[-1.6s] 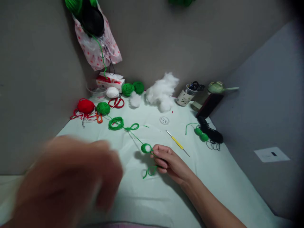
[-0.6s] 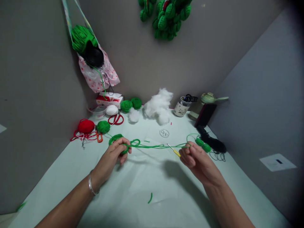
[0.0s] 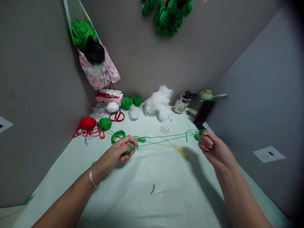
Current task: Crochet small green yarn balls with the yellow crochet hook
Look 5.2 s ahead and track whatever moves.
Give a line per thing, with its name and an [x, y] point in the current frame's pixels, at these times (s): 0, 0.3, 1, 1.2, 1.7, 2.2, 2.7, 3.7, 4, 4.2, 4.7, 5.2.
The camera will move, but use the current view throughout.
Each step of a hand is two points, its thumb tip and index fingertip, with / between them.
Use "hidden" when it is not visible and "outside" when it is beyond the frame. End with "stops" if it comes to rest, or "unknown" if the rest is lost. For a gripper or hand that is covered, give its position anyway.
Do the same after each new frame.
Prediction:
small green crocheted ball: [128, 149] [128, 148] [136, 156] [136, 156] [141, 163] [142, 166] [141, 163] [143, 169] stops
yellow crochet hook: [180, 151] [180, 151] [180, 151] [180, 151] [180, 151] [180, 151] [180, 151] [178, 149] [178, 148] [181, 143] [191, 141] [181, 151]
green yarn strand: [166, 139] [164, 143] [156, 154] [160, 149] [160, 151] [173, 150] [155, 165] [166, 169] [168, 167] [167, 157] [165, 152] [162, 162]
left hand: [133, 147]/[136, 147] [133, 147]/[137, 144] [138, 155]/[142, 149] [139, 156]/[143, 150] [144, 163]/[151, 156] [146, 164]/[152, 155] [146, 160]/[149, 153] [147, 168]/[155, 165] [146, 165]/[152, 164] [146, 164]/[152, 162] [145, 163]/[151, 161] [147, 163]/[152, 163]
right hand: [205, 128]/[206, 136] [192, 136]/[194, 137] [172, 153]/[167, 162] [184, 145]/[179, 153] [173, 138]/[168, 139] [149, 165]/[147, 164] [155, 156]/[156, 158] [167, 150]/[165, 148] [182, 150]/[182, 154] [185, 148]/[179, 146] [195, 144]/[190, 135] [170, 156]/[171, 155]

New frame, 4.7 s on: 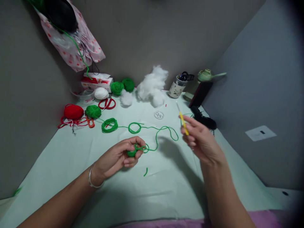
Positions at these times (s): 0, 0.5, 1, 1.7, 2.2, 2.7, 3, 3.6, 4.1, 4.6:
small green crocheted ball: [132, 152] [134, 153] [135, 153] [142, 152] [148, 147] [158, 142] [161, 147] [161, 145] [156, 144] [151, 143]
yellow crochet hook: [184, 124] [172, 134] [167, 136] [167, 147] [160, 151] [174, 143] [179, 150] [179, 149] [171, 147] [174, 150]
green yarn strand: [157, 137] [154, 147] [158, 131] [162, 129] [162, 129] [136, 141] [140, 148] [147, 142] [144, 138] [145, 133]
left hand: [136, 149]/[142, 147] [138, 149]/[143, 149] [139, 151]/[144, 149] [143, 142]/[149, 145] [144, 142]/[151, 150] [125, 147]/[123, 148] [141, 128]/[131, 144] [156, 162]/[145, 164] [149, 147]/[153, 124] [149, 147]/[142, 122]
right hand: [188, 127]/[184, 119] [162, 141]/[163, 140] [158, 142]/[160, 141] [153, 144]/[147, 141] [145, 152]/[147, 141] [156, 143]/[161, 139] [158, 151]/[162, 144] [156, 148]/[162, 142] [156, 142]/[158, 140] [160, 145]/[158, 136]

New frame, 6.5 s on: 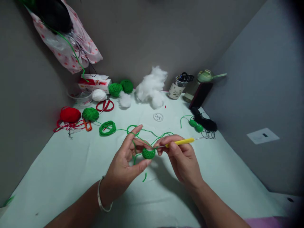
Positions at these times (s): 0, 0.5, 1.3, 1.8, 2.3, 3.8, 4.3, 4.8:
yellow crochet hook: [182, 142] [187, 142] [168, 185] [187, 166] [184, 145] [185, 144] [178, 145] [175, 158]
left hand: [151, 157]/[141, 126] [150, 158]/[145, 131] [148, 152]/[140, 129] [149, 154]/[148, 132] [146, 158]/[149, 132] [155, 162]/[152, 139] stops
right hand: [170, 142]/[162, 145] [174, 144]/[165, 148] [152, 161]/[144, 160] [164, 158]/[157, 152] [172, 144]/[166, 148] [170, 145]/[164, 148] [164, 147]/[157, 145] [155, 159]/[152, 156]

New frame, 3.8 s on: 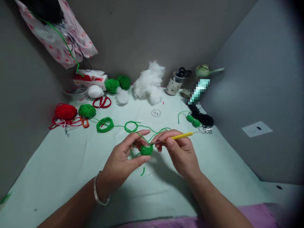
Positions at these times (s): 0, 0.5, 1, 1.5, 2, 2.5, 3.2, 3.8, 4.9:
small green crocheted ball: [146, 149] [147, 151] [146, 151] [153, 160] [147, 152] [145, 152] [149, 151] [140, 148] [146, 151]
yellow crochet hook: [181, 136] [174, 138] [171, 150] [174, 144] [174, 136] [178, 136] [181, 138] [184, 140] [175, 140]
left hand: [152, 155]/[149, 133] [152, 156]/[149, 132] [150, 155]/[147, 132] [160, 167]/[154, 136] [151, 158]/[146, 126] [148, 157]/[147, 127] [150, 152]/[145, 127] [146, 151]/[146, 128] [153, 158]/[150, 133]
right hand: [166, 138]/[160, 141] [161, 140]/[153, 138] [152, 152]/[148, 149] [155, 147]/[154, 147] [162, 140]/[156, 141] [166, 139]/[160, 143] unknown

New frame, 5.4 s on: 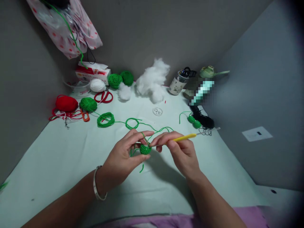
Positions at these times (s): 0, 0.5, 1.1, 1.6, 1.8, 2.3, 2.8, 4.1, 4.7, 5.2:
small green crocheted ball: [145, 149] [146, 145] [144, 146] [147, 150] [145, 150] [152, 152] [149, 154] [144, 147] [146, 149] [142, 151]
yellow crochet hook: [183, 138] [167, 174] [186, 147] [183, 137] [188, 137] [183, 150] [176, 142] [176, 170] [189, 161] [182, 138]
left hand: [150, 155]/[155, 135] [151, 149]/[151, 131] [150, 151]/[150, 128] [146, 147]/[158, 136] [145, 142]/[158, 138] [156, 159]/[158, 135] [158, 159]/[157, 134] [150, 150]/[151, 133] [148, 148]/[153, 129] [147, 154]/[154, 131]
right hand: [168, 140]/[159, 146] [155, 151]/[146, 150] [165, 144]/[159, 143] [173, 138]/[167, 141] [174, 137]/[167, 140] [161, 147]/[157, 146] [159, 144]/[154, 144] [156, 154]/[147, 153] [164, 154]/[155, 149] [171, 139]/[165, 142]

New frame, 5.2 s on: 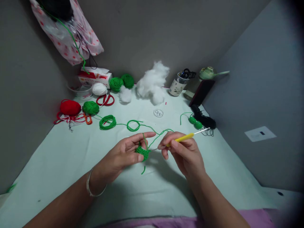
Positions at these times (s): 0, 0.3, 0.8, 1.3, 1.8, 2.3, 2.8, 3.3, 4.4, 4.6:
small green crocheted ball: [143, 153] [146, 153] [150, 154] [149, 150] [147, 152] [144, 146] [147, 153] [141, 154] [147, 148] [145, 150]
yellow crochet hook: [181, 139] [182, 141] [182, 148] [184, 136] [183, 137] [170, 173] [184, 171] [183, 142] [188, 149] [188, 139]
left hand: [147, 156]/[154, 133] [145, 146]/[156, 135] [153, 159]/[158, 138] [151, 153]/[153, 131] [151, 156]/[155, 136] [148, 148]/[150, 132] [151, 152]/[153, 132] [147, 157]/[154, 137] [147, 147]/[153, 132] [145, 150]/[155, 136]
right hand: [170, 141]/[164, 144] [168, 143]/[161, 144] [165, 148]/[157, 148] [172, 137]/[164, 143] [170, 140]/[162, 146] [152, 154]/[144, 153] [160, 157]/[153, 152] [169, 143]/[163, 146] [167, 145]/[161, 143] [174, 139]/[168, 140]

